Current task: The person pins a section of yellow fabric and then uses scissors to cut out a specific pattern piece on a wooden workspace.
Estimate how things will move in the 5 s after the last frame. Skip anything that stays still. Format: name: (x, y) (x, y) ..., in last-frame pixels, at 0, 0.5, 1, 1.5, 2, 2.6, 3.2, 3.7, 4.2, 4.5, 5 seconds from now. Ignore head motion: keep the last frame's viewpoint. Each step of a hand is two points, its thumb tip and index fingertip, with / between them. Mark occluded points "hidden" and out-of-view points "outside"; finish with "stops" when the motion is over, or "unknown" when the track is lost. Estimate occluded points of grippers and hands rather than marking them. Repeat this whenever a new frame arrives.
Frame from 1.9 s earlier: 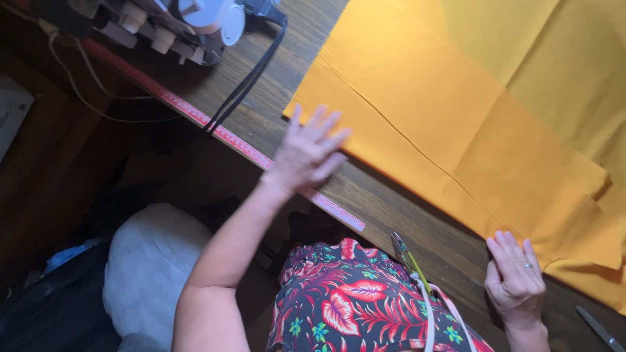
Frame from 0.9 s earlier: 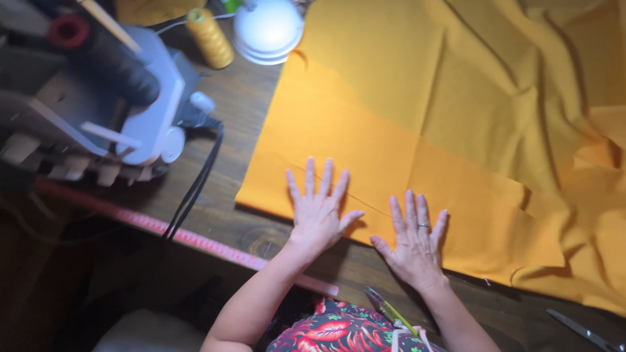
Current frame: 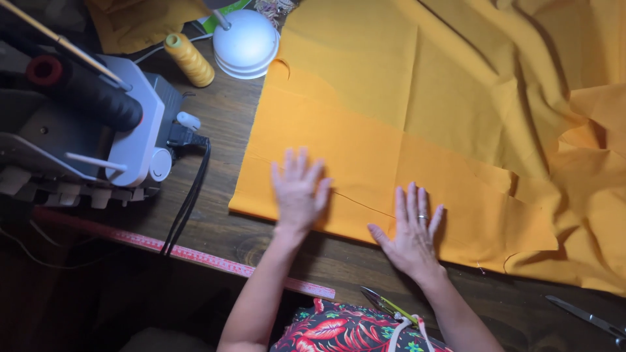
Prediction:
large yellow fabric sheet: (469, 98) (484, 120) (486, 124) (479, 125) (470, 125) (483, 136) (477, 134) stops
yellow fabric pattern piece: (391, 168) (391, 168) (391, 168) (391, 168) (391, 168) (391, 168) (387, 182) (386, 182) (374, 178) stops
left hand: (330, 181)/(322, 162) (225, 199)/(224, 186) (226, 192)/(220, 192) (217, 192)/(210, 193) (213, 195)/(207, 196) (211, 195)/(208, 193) (247, 187)/(227, 180) (251, 190)/(233, 178) (386, 258)/(392, 248) (389, 266)/(395, 257) (389, 259)/(396, 253)
right hand: (367, 227)/(398, 189) (530, 270)/(542, 263) (579, 250)/(585, 248) (594, 265)/(615, 272) outside (524, 236)/(546, 230) (522, 230)/(529, 227) (525, 230)/(533, 225) (455, 193)/(465, 187) (456, 193)/(462, 188) (456, 187)/(462, 184)

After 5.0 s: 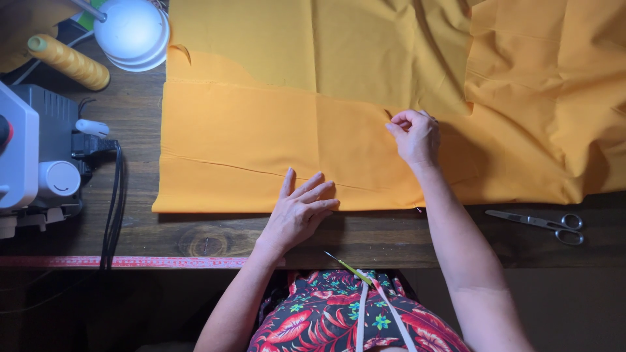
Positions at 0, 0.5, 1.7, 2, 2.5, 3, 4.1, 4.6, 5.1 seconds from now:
left hand: (334, 211)/(339, 204) (333, 211)/(338, 206) (342, 198)/(329, 154) (320, 215)/(329, 191) (238, 207)/(265, 197) (226, 200)/(255, 191) (215, 214)/(223, 205) (224, 202)/(225, 187) (221, 200)/(227, 187)
right hand: (389, 127)/(394, 123) (386, 118)/(389, 117) (391, 121)/(396, 116) (390, 116)/(394, 113) (391, 114)/(392, 110) (411, 203)/(409, 200) (417, 199)/(412, 199) unknown

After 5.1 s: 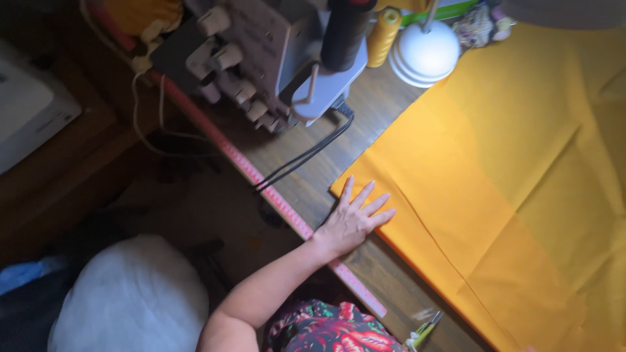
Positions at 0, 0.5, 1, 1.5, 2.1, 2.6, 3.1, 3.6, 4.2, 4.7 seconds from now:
yellow fabric pattern piece: (484, 240) (469, 238) (471, 232) (471, 231) (473, 234) (466, 238) (481, 236) stops
left hand: (377, 218)/(392, 213) (362, 222)/(393, 211) (365, 224)/(394, 210) (366, 221)/(394, 210) (363, 219)/(392, 205) (392, 241)/(397, 204) (412, 205)/(418, 181) (422, 214)/(430, 181) (420, 218)/(434, 187) outside/(532, 332)
right hand: (529, 307)/(536, 305) (435, 137)/(446, 133) (433, 130)/(441, 129) (431, 125)/(436, 130) (440, 125)/(440, 123) (437, 121)/(438, 125) (402, 228)/(431, 193) (466, 243)/(514, 241) (522, 286)/(565, 292) (549, 284)/(564, 280)

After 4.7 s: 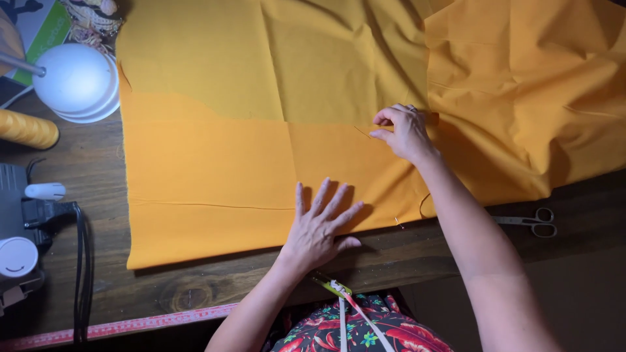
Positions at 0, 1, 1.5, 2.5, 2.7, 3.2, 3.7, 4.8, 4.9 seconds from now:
metal scissors: (516, 221) (516, 221) (516, 221) (516, 227) (522, 235) (493, 286) (408, 281) stops
left hand: (361, 243)/(363, 202) (403, 239)/(414, 206) (405, 247)/(414, 208) (434, 259)/(429, 207) (406, 240)/(401, 214) (386, 225)/(389, 223) (386, 220)/(385, 216) (388, 226)/(387, 224) (387, 226)/(385, 223)
right hand: (372, 135)/(375, 123) (414, 231)/(419, 212) (445, 199)/(448, 187) (546, 250)/(538, 239) (546, 268)/(544, 247) (494, 318)/(488, 296) (410, 301)/(400, 294) (407, 294)/(396, 296) (408, 294)/(396, 298)

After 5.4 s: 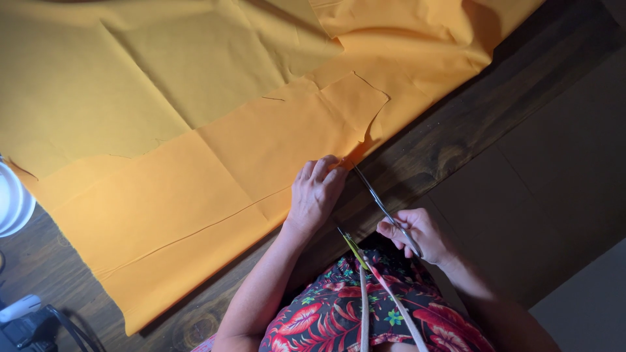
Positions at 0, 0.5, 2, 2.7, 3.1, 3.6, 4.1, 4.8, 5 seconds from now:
yellow fabric pattern piece: (215, 171) (215, 172) (215, 170) (212, 164) stops
metal scissors: (385, 211) (383, 213) (379, 213) (378, 209) (373, 211) (368, 210) (365, 203) stops
left hand: (343, 176)/(344, 173) (346, 171)/(349, 166) (343, 167)/(339, 149) (339, 161)/(338, 143) (338, 162)/(338, 138) (337, 165)/(342, 134) stops
right hand: (379, 225)/(381, 232) (375, 228)/(380, 237) (367, 225)/(373, 234) (365, 226)/(377, 234) (361, 230)/(373, 239) (353, 227)/(360, 234) (352, 219)/(357, 225) stops

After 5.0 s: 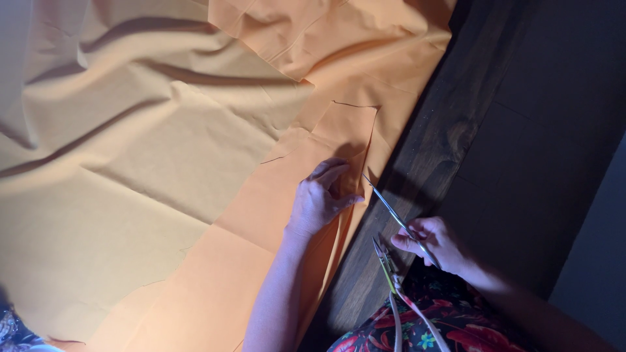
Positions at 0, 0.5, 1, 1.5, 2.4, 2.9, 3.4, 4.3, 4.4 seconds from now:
metal scissors: (401, 222) (392, 225) (380, 228) (373, 214) (369, 199) (369, 198) (369, 188) (369, 177) (369, 175)
left hand: (361, 200)/(351, 166) (365, 198)/(349, 165) (361, 197)/(350, 166) (353, 181)/(351, 165) stops
right hand: (393, 241)/(402, 244) (382, 244)/(394, 256) (366, 235)/(374, 253) (357, 221)/(361, 240) (355, 204)/(355, 225) (352, 205)/(355, 225) (355, 191)/(355, 212) (354, 181)/(356, 203) (353, 180)/(355, 202)

